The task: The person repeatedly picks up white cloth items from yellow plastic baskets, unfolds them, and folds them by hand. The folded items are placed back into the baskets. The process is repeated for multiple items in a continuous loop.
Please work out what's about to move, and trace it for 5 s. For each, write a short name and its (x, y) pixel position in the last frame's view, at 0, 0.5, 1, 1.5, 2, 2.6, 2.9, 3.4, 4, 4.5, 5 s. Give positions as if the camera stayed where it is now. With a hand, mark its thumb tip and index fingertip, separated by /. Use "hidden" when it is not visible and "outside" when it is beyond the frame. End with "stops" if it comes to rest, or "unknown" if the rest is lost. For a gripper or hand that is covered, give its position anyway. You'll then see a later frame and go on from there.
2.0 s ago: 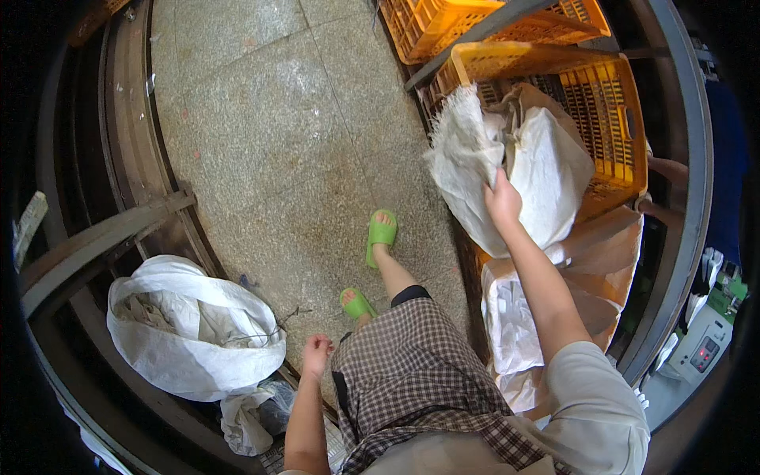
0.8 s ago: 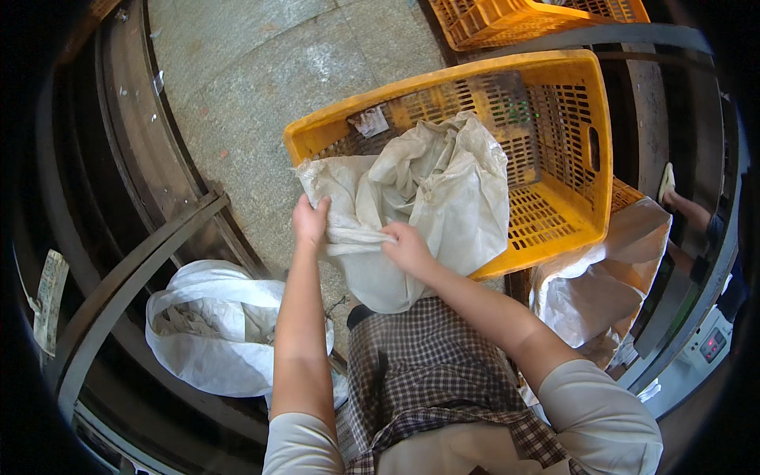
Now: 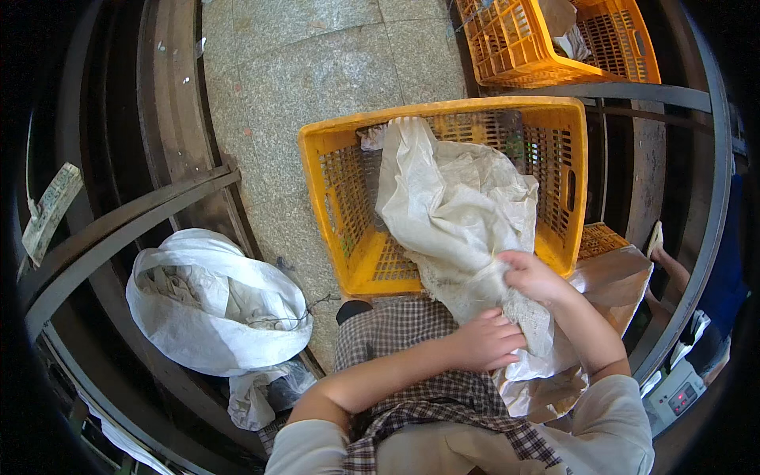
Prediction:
white woven sack: (463, 226) (512, 256) (469, 234) (479, 203) (475, 182) (469, 151) (471, 153) (455, 161) (446, 208) (444, 206) (448, 198)
left hand: (518, 352)/(518, 342) (458, 247)/(441, 227) (386, 327)/(382, 284) (317, 256)/(323, 233) (279, 195)/(289, 201) (296, 122)/(303, 133) (291, 118)/(303, 129) (292, 194)/(282, 191) (332, 316)/(339, 305) (325, 300)/(325, 292) (333, 282)/(316, 274)
right hand: (506, 274)/(491, 256) (623, 301)/(612, 287) (595, 226)/(599, 214) (620, 212)/(630, 200) (617, 158)/(620, 147) (571, 103)/(563, 106) (571, 131)/(564, 132) (607, 169)/(612, 162) (567, 300)/(566, 292) (573, 293)/(583, 287) (559, 255)/(560, 251)

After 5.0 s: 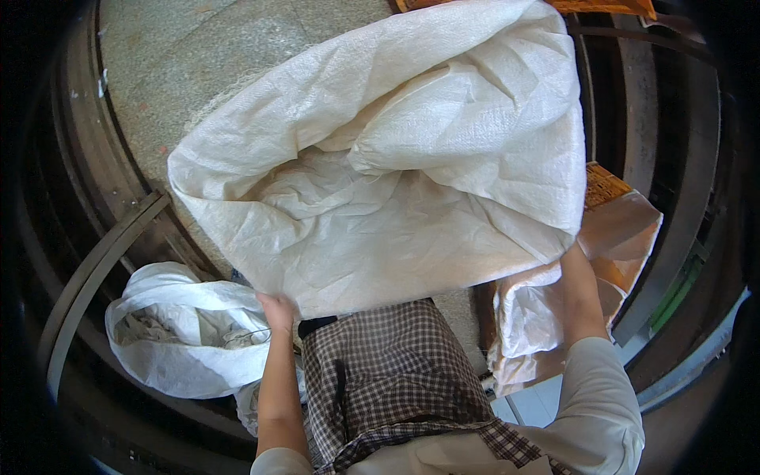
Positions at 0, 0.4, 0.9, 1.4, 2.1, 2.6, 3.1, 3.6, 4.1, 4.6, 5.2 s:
yellow plastic crate: (398, 172) (391, 169) (391, 169) (496, 154) (567, 141) outside stops
white woven sack: (392, 166) (391, 162) (390, 164) (499, 154) (589, 135) (592, 125) stops
yellow plastic crate: (582, 6) (582, 6) (582, 6) (582, 6) (582, 6) outside outside outside outside outside outside
left hand: (279, 295)/(261, 289) (309, 243)/(310, 212) (240, 259)/(217, 245) (343, 243)/(343, 228) (353, 217)/(344, 206) (128, 196)/(132, 196) outside (156, 3)/(151, 7) (130, 47)/(124, 46) (231, 15)/(232, 10) outside
right hand: (548, 213)/(549, 207) (478, 223)/(468, 206) (544, 144)/(564, 117) (664, 164)/(675, 165) (479, 171)/(494, 157) outside outside (241, 12)/(239, 21) outside unknown

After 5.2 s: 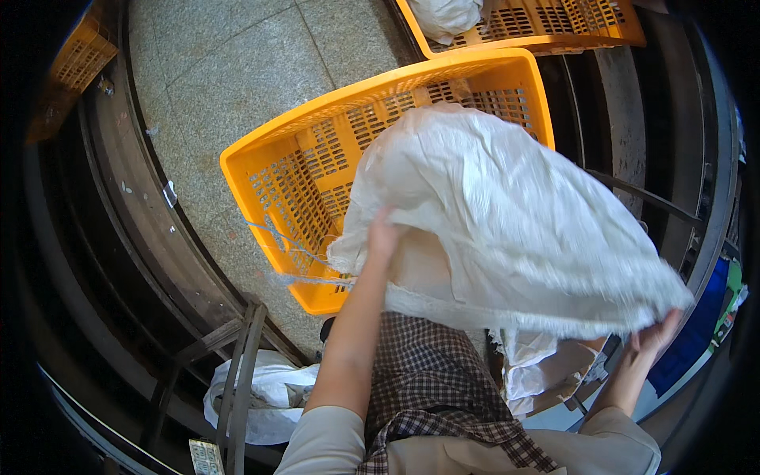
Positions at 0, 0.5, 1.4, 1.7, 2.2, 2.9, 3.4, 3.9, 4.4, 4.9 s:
yellow plastic crate: (386, 172) (386, 172) (386, 172) (386, 172) (386, 172) (386, 172) (386, 172) (386, 172) (386, 205) (384, 191)
white woven sack: (487, 226) (416, 180) (387, 148) (382, 146) (384, 156) (410, 158) (401, 173) (384, 201) (384, 194) (385, 185)
blue plastic string: (299, 261) (299, 261) (299, 261) (299, 261) (269, 232) (380, 388) hidden hidden hidden hidden
left hand: (393, 226)/(386, 208) (203, 220)/(205, 209) (215, 193)/(215, 194) (266, 239)/(234, 226) (261, 232)/(254, 220) (334, 436)/(322, 419) (325, 289)/(327, 269) (305, 322)/(289, 321) (299, 317)/(301, 316) (292, 299)/(293, 295)
right hand: (656, 301)/(662, 271) (585, 148)/(580, 156) (545, 90)/(542, 90) (478, 150)/(474, 125) (535, 227)/(532, 222) (567, 232)/(567, 230) (557, 261)/(553, 259) (560, 240)/(562, 215) (558, 234)/(551, 235) (548, 246)/(539, 247)

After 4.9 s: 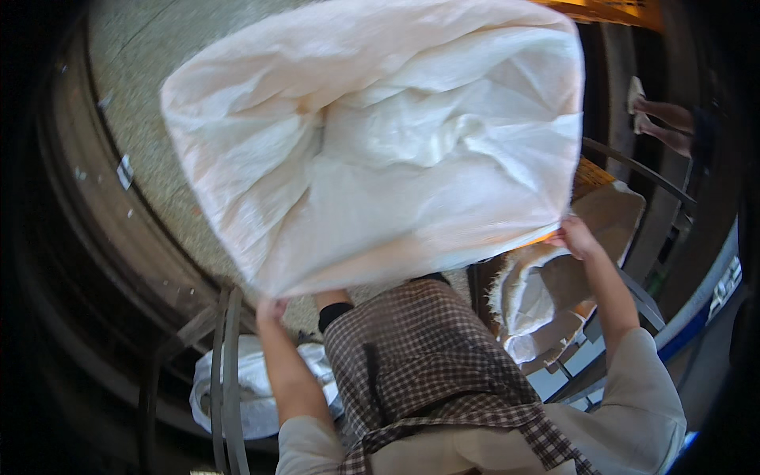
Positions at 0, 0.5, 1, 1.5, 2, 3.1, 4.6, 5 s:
yellow plastic crate: (380, 148) (401, 140) (401, 124) (390, 132) (397, 113) (535, 116) (555, 100) (556, 100)
white woven sack: (380, 142) (399, 135) (398, 125) (387, 133) (392, 116) (517, 119) (593, 114) (594, 112)
left hand: (273, 279)/(273, 274) (241, 244)/(235, 247) (239, 249)/(230, 253) (237, 251)/(228, 253) (293, 205)/(276, 171) (413, 207)/(404, 181) (184, 233)/(188, 232) (177, 248)/(180, 251)
right hand: (558, 216)/(548, 216) (538, 218)/(542, 215) (557, 200)/(551, 200) (529, 184)/(529, 181) (475, 173)/(466, 151) (656, 120)/(665, 116) (525, 121)/(533, 113) (517, 103)/(528, 99)

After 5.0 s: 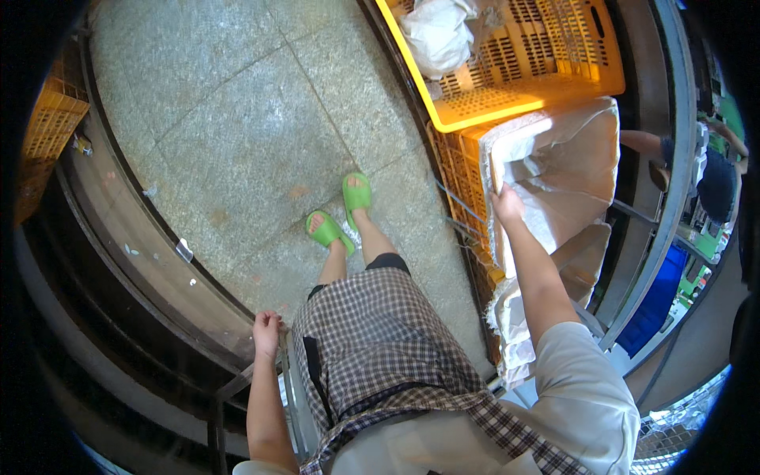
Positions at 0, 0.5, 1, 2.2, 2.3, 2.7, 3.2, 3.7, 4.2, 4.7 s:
yellow plastic crate: (522, 178) (502, 185) (488, 188) (532, 178) (535, 177) (562, 128) stops
white woven sack: (556, 178) (508, 186) (490, 188) (548, 184) (548, 181) (562, 161) stops
yellow plastic crate: (505, 57) (505, 57) (505, 57) (505, 57) (505, 57) (502, 29) (498, 29) (516, 16) (407, 4) outside
white woven sack: (438, 36) (438, 36) (438, 36) (438, 36) (438, 36) (438, 36) (438, 36) (438, 36) (438, 36) (310, 47)
left hand: (274, 314)/(275, 315) (391, 262)/(379, 246) (444, 240)/(436, 221) (493, 219)/(472, 199) (475, 223)/(453, 203) (300, 270)/(297, 270) (301, 251)/(301, 251) (379, 103)/(367, 99) (275, 55)/(273, 58) (214, 63)/(192, 58)
right hand: (490, 194)/(499, 187) (507, 209)/(526, 196) (548, 231)/(545, 230) (482, 238)/(487, 221) (485, 241)/(491, 227) (453, 143)/(458, 128) (414, 76)/(416, 57) (462, 60)/(464, 40) (380, 56)/(384, 53) (318, 38)/(320, 31)

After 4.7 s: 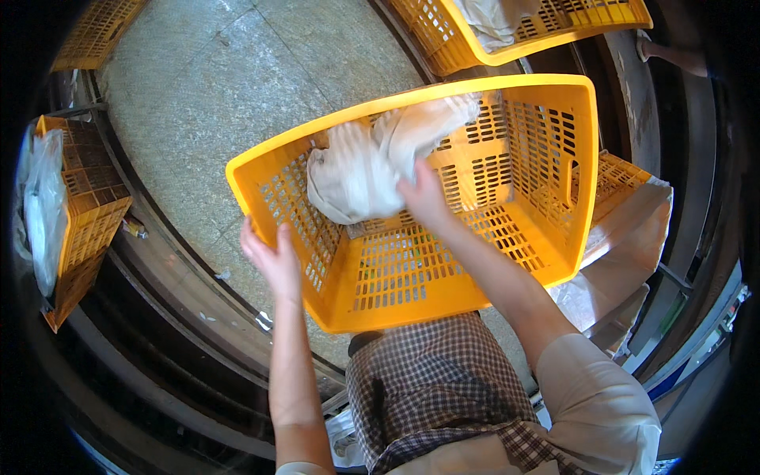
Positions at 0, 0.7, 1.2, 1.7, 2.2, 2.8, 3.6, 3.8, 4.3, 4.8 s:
yellow plastic crate: (427, 196) (442, 222) (442, 222) (442, 222) (442, 222) (442, 222) (442, 222) (442, 222) (442, 222) (394, 241)
white woven sack: (380, 160) (403, 294) (433, 237) (450, 258) (446, 254) (458, 226) (414, 194) (412, 193) (421, 214) (425, 210)
left hand: (289, 229)/(259, 218) (430, 362)/(429, 331) (265, 322)/(257, 317) (371, 331)/(349, 300) (341, 321)/(305, 302) (234, 278)/(239, 287) (240, 237)/(246, 232) (230, 271)/(204, 265) (322, 365)/(321, 354) (320, 334)/(321, 325)
right hand: (398, 185)/(398, 170) (421, 227)/(394, 234) (605, 202)/(605, 188) (628, 226)/(625, 214) (530, 241)/(519, 218) (633, 135)/(629, 128) (599, 117)/(590, 118) (613, 148)/(614, 140) (573, 289)/(571, 282) (568, 275)/(583, 260)

